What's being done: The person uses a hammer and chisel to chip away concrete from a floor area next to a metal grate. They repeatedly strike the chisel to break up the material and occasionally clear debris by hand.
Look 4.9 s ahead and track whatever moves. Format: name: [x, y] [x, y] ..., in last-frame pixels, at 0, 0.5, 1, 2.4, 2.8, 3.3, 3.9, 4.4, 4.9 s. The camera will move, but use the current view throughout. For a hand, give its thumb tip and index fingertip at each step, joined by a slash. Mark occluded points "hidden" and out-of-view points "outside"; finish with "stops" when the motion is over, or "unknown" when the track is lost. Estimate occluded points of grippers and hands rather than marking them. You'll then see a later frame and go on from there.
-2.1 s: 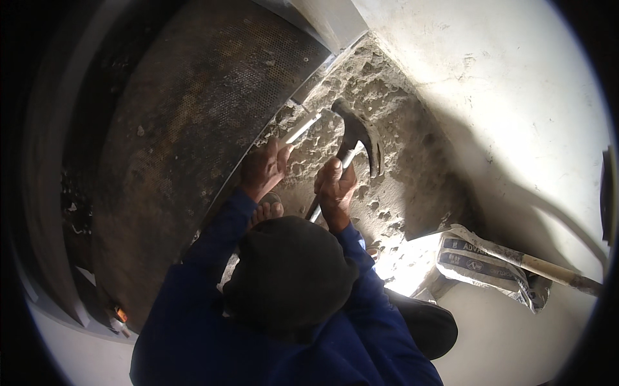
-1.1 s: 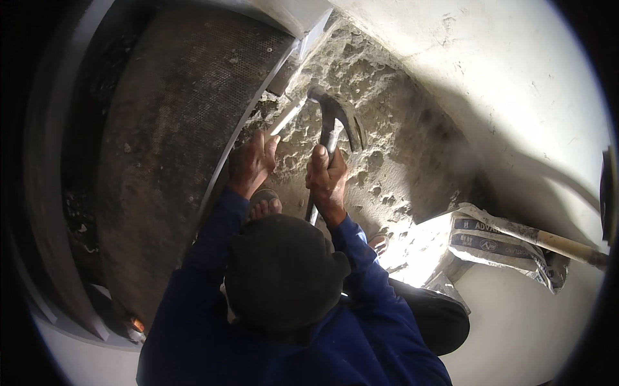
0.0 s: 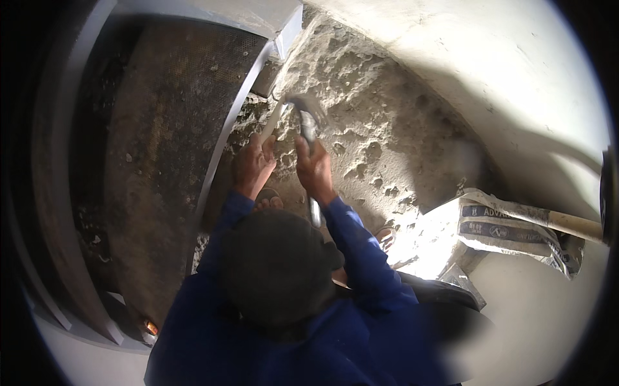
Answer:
metal claw hammer: [310, 147] [312, 145] [317, 142] [330, 149] [318, 146] [330, 149] [325, 154] [329, 147] [340, 153]
chisel with white tube handle: [271, 126] [270, 122] [269, 123] [280, 125] [284, 124] [282, 123] [283, 123] [283, 122] [258, 135]
left hand: [273, 143]/[260, 148] [272, 136]/[262, 141] [268, 136]/[259, 139] [278, 141]/[268, 142] [285, 137]/[274, 140] [286, 140]/[276, 139] [288, 137]/[276, 138] [286, 138]/[275, 138] [262, 150]/[255, 148]
right hand: [301, 136]/[303, 144] [300, 131]/[307, 133] [303, 137]/[306, 137] [338, 124]/[321, 144] [322, 124]/[309, 145] [331, 126]/[319, 147] [324, 125]/[319, 146] [330, 123]/[316, 145] [346, 126]/[335, 148]

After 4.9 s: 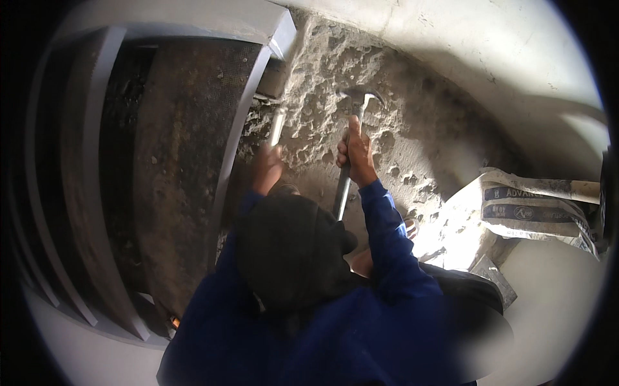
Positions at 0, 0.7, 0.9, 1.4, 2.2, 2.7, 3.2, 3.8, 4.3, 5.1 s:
metal claw hammer: [352, 144] [344, 153] [324, 148] [304, 147] [322, 154] [335, 155] [338, 146] [362, 151] [353, 152] [351, 140]
chisel with white tube handle: [275, 135] [272, 137] [267, 131] [266, 130] [264, 144] [264, 136] [277, 129] [281, 156] [289, 130] [316, 131]
left hand: [279, 149]/[273, 148] [274, 154]/[265, 157] [269, 138]/[257, 139] [272, 134]/[260, 140] [273, 150]/[268, 160] [270, 146]/[268, 153] [281, 140]/[273, 142] [280, 170]/[277, 161] [289, 149]/[286, 154] [314, 149]/[311, 153]
right hand: [354, 117]/[347, 140] [330, 141]/[334, 149] [308, 150]/[319, 145] [295, 143]/[300, 149] [312, 140]/[311, 157] [319, 141]/[326, 153] [322, 134]/[328, 141] [355, 126]/[356, 134] [343, 140]/[342, 149] [336, 134]/[342, 141]

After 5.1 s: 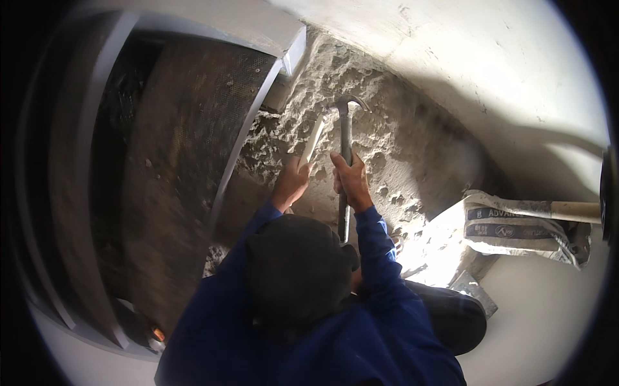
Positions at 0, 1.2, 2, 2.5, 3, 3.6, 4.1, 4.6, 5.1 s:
metal claw hammer: [346, 159] [355, 113] [356, 154] [358, 98] [364, 96] [365, 104] [368, 92] [377, 82] [363, 82]
chisel with white tube handle: [310, 148] [286, 154] [309, 145] [297, 162] [295, 160] [293, 161] stops
left hand: [308, 166]/[304, 169] [289, 173]/[285, 174] [306, 164]/[302, 162] [296, 180]/[293, 181] [292, 180]/[288, 183] stops
right hand: [333, 153]/[336, 159] [342, 109]/[342, 118] [347, 145]/[348, 154] [352, 106]/[367, 102] [362, 104]/[376, 104] [360, 109]/[373, 107] [364, 97]/[380, 93] [364, 85]/[378, 83] [357, 88]/[374, 89]

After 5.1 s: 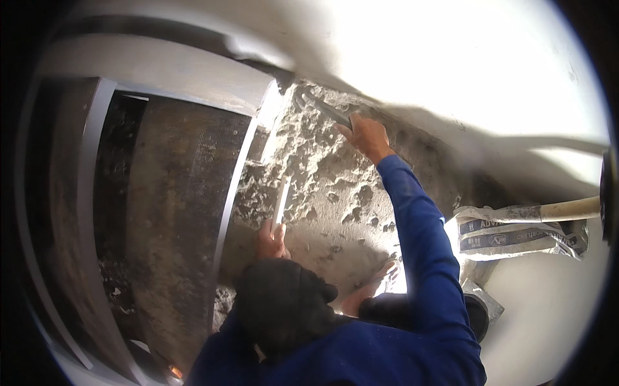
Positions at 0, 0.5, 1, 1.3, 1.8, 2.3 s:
metal claw hammer: [340, 119] [338, 126] [358, 180] stops
chisel with white tube handle: [281, 206] [281, 206] [297, 210] [313, 214] [307, 200] [289, 120]
left hand: [282, 225]/[278, 226] [282, 227]/[279, 226] [292, 231]/[285, 227] [305, 232]/[299, 227] [300, 216]/[293, 216] [291, 164]/[280, 148]
right hand: [336, 126]/[353, 123] [335, 137]/[347, 133] [354, 229]/[349, 205] outside outside [533, 95]/[511, 62]

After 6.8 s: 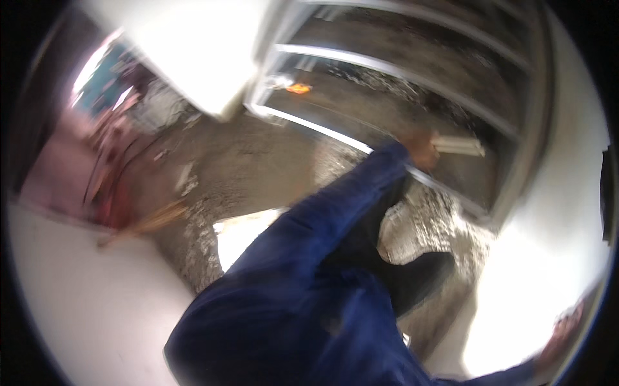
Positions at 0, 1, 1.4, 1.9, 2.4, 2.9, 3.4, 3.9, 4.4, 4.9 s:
chisel with white tube handle: [452, 145] [459, 145] [471, 149] [466, 146] [466, 145] [465, 145] [467, 147] [465, 145] [464, 146] [447, 135]
left hand: [434, 156]/[434, 146] [441, 155]/[438, 145] [450, 161]/[450, 149] [446, 159]/[447, 149] [444, 158]/[446, 145] [445, 157]/[445, 146] [447, 158]/[447, 148] [445, 156]/[445, 145] [444, 155]/[442, 147] [433, 147]/[430, 137]
right hand: [575, 318]/[578, 302] [567, 334]/[575, 318] unknown

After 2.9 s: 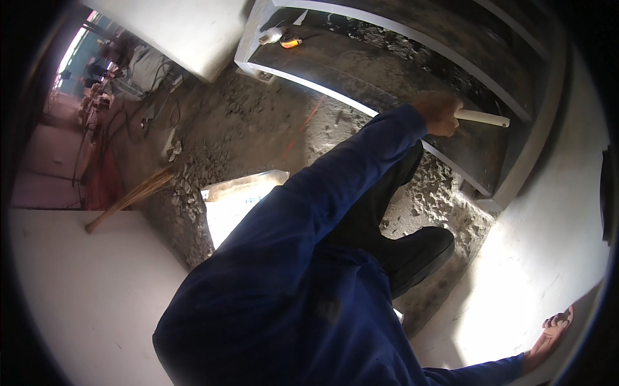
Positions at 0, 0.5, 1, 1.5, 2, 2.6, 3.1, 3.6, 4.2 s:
chisel with white tube handle: [476, 116] [479, 118] [476, 116] [475, 117] [457, 103] [451, 97] stops
left hand: [453, 126]/[454, 114] [456, 127]/[456, 116] [454, 125]/[454, 113] [453, 124]/[450, 115] [442, 113]/[438, 102] [435, 105]/[427, 96] stops

